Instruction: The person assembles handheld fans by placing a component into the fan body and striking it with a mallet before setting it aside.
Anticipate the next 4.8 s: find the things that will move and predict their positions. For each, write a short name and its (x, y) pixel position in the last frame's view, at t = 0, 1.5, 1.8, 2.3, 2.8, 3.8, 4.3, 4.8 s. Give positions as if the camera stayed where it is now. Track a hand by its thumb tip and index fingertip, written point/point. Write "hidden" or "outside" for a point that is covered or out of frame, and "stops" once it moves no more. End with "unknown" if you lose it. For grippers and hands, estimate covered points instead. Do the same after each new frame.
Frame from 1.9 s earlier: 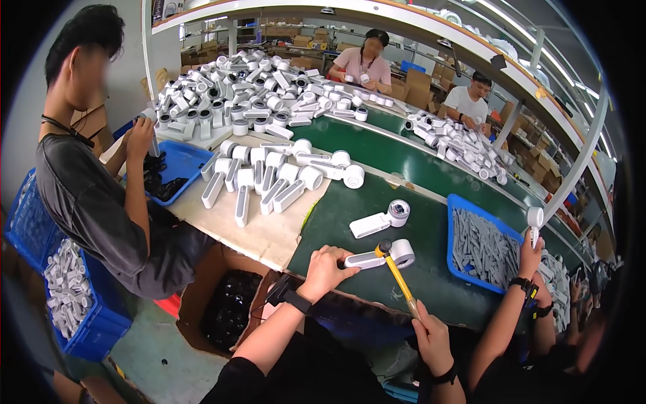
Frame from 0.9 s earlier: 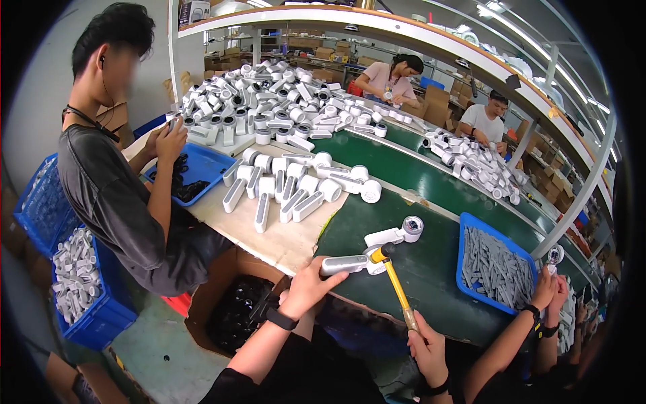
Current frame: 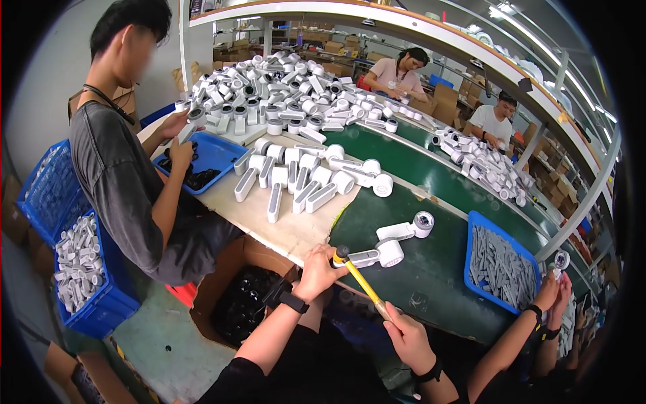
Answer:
yellow-handled mallet: (363, 283) (428, 281) (448, 286) (445, 291) (448, 295) (407, 290) (394, 287) (396, 289)
white handheld fan: (371, 257) (318, 214) (327, 205) stops
white handheld fan: hidden hidden hidden (458, 235) (451, 243) (396, 268) stops
left hand: (348, 270)/(341, 257) (301, 230)/(292, 222) (349, 225)/(349, 204) (439, 247)/(443, 239) (434, 266)/(440, 250) (371, 276)/(367, 264) stops
right hand: (389, 326)/(392, 303) (423, 328)/(432, 309) (437, 328)/(447, 312) (435, 334)/(445, 318) (434, 338)/(444, 321) (421, 336)/(429, 314) (412, 332)/(417, 309) (410, 334)/(415, 312)

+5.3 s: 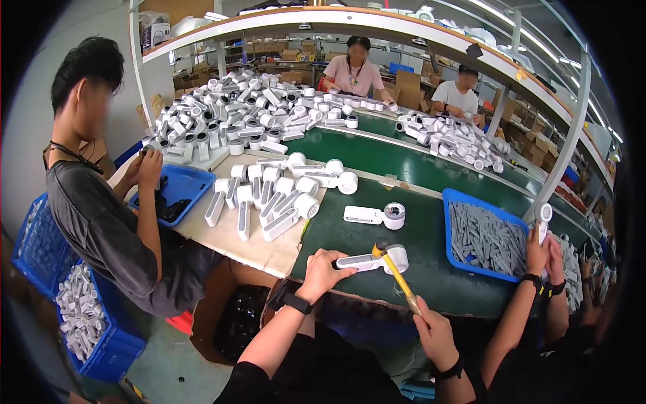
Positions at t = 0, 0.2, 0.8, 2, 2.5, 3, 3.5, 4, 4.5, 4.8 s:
yellow-handled mallet: (400, 280) (403, 277) (379, 260) (384, 271) (390, 274) (382, 276) (376, 265) (374, 258) (355, 271) (353, 271)
white handheld fan: (373, 262) (372, 262) (334, 250) (349, 253) (352, 252) (352, 252) (349, 250) stops
left hand: (353, 271)/(346, 260) (353, 271)/(347, 259) (321, 266)/(314, 256) (333, 253)/(333, 249) (331, 259)/(336, 251) (331, 260)/(335, 247) (330, 256)/(330, 247) (331, 255)/(329, 248) (326, 264)/(319, 254) (327, 263)/(322, 254)
right hand: (419, 318)/(422, 295) (419, 319)/(422, 296) (398, 310)/(399, 285) (402, 318)/(403, 294) (406, 321)/(408, 297) (399, 323)/(401, 301) (394, 309)/(396, 286) (396, 304)/(397, 280) (384, 308)/(384, 285) (384, 310)/(382, 287)

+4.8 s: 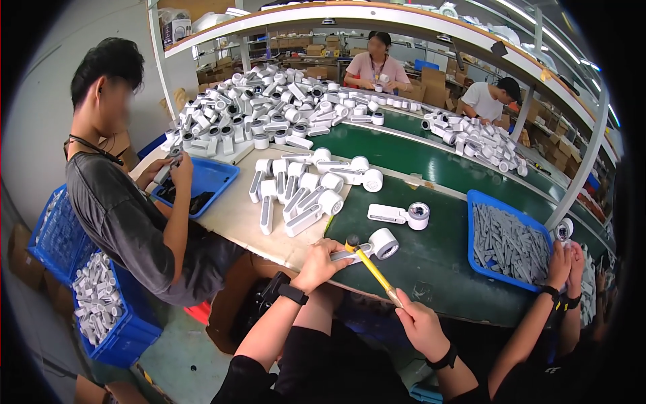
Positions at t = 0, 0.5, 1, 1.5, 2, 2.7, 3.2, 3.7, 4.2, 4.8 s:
yellow-handled mallet: (374, 271) (364, 273) (358, 274) (393, 266) (397, 268) (413, 289) (457, 295) (407, 284) (396, 268) (393, 268)
white handheld fan: (367, 249) (366, 249) (366, 249) (364, 250) (364, 241) (315, 210) stops
white handheld fan: hidden hidden hidden hidden hidden (456, 221) (445, 218) (395, 251) (378, 249) (377, 249)
left hand: (349, 261)/(344, 252) (341, 266)/(334, 254) (340, 264)/(333, 254) (342, 266)/(335, 254) (349, 251)/(349, 237) (354, 222)/(355, 207) (447, 257)/(444, 247) (370, 269)/(371, 247) (358, 266)/(354, 254) (359, 265)/(356, 253)
right hand: (402, 312)/(403, 289) (396, 312)/(396, 288) (389, 313)/(388, 289) (414, 307)/(416, 284) (414, 313)/(417, 290) (418, 336)/(425, 314) (449, 341)/(457, 322) (419, 330)/(425, 306) (419, 311)/(421, 288) (416, 312)/(417, 290)

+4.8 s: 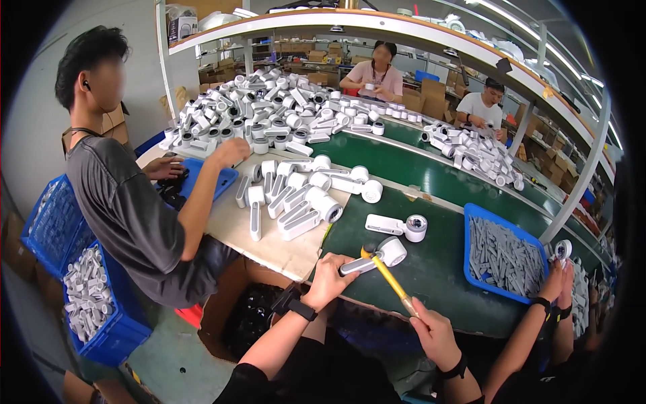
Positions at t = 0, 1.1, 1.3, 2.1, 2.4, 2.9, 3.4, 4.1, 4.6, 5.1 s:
yellow-handled mallet: (391, 280) (377, 284) (392, 283) (401, 276) (377, 271) (364, 276) (348, 286) (373, 271) (374, 282) (371, 288)
white handheld fan: (376, 260) (375, 259) (374, 260) (357, 254) (346, 252) (348, 254) (350, 252) (349, 253) (349, 257) (358, 253)
left hand: (356, 275)/(354, 263) (354, 278)/(345, 270) (355, 277)/(348, 268) (332, 258)/(341, 258) (333, 270)/(324, 264) (335, 270)/(326, 263) (335, 271)/(320, 267) (335, 271)/(326, 264) (336, 276)/(328, 268) (349, 274)/(341, 265)
right hand: (413, 324)/(414, 302) (403, 330)/(402, 309) (412, 325)/(413, 303) (419, 325)/(420, 301) (402, 316)/(405, 292) (393, 316)/(393, 294) (382, 325)/(380, 303) (396, 311)/(397, 289) (394, 326)/(393, 304) (407, 328)/(405, 305)

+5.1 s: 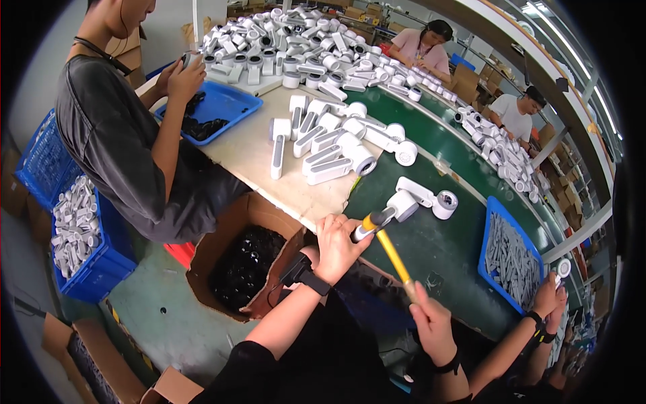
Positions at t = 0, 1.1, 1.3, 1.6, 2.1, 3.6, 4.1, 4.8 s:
yellow-handled mallet: (394, 257) (423, 259) (421, 265) (422, 264) (419, 247) (442, 274) (457, 284) (449, 273)
white handheld fan: (387, 215) (383, 218) (384, 221) (391, 224) (384, 222) (357, 171) stops
white handheld fan: hidden hidden hidden hidden hidden (472, 229) (457, 233) (433, 245)
left hand: (368, 236)/(362, 224) (370, 240)/(366, 227) (376, 243)/(374, 227) (373, 252)/(378, 235) (364, 246)/(360, 234) (435, 237)/(437, 217) (434, 245)/(432, 236) (404, 257)/(402, 244)
right hand: (421, 308)/(426, 283) (425, 316)/(430, 291) (420, 319)/(426, 295) (420, 319)/(426, 296) (425, 299)/(431, 274) (428, 323)/(443, 304) (441, 332)/(454, 314) (446, 327)/(460, 305)

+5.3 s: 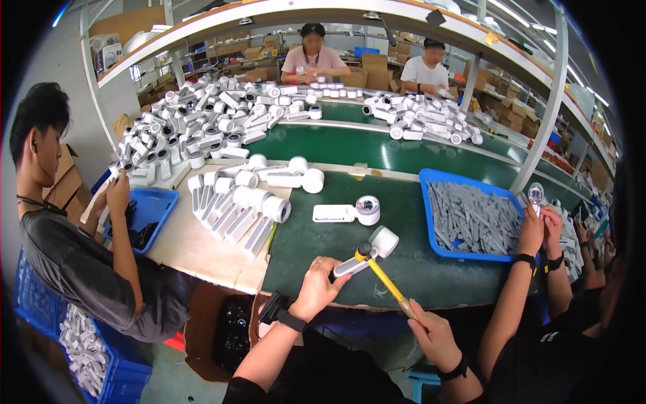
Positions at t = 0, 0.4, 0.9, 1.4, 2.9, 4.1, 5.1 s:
yellow-handled mallet: (388, 283) (385, 283) (373, 290) (407, 270) (323, 286) (334, 269) (377, 240)
white handheld fan: (367, 255) (369, 255) (371, 253) (367, 257) (319, 253) (320, 248) hidden
left hand: (350, 276)/(342, 266) (349, 277)/(341, 269) (348, 275)/(338, 269) (349, 276)/(341, 267) (303, 275)/(292, 269) (307, 264)/(297, 254) (188, 197)/(183, 186)
right hand: (413, 327)/(415, 305) (406, 331)/(407, 307) (400, 334)/(399, 311) (419, 321)/(423, 297) (362, 323)/(358, 299) (371, 308)/(368, 286) (391, 280)/(387, 263)

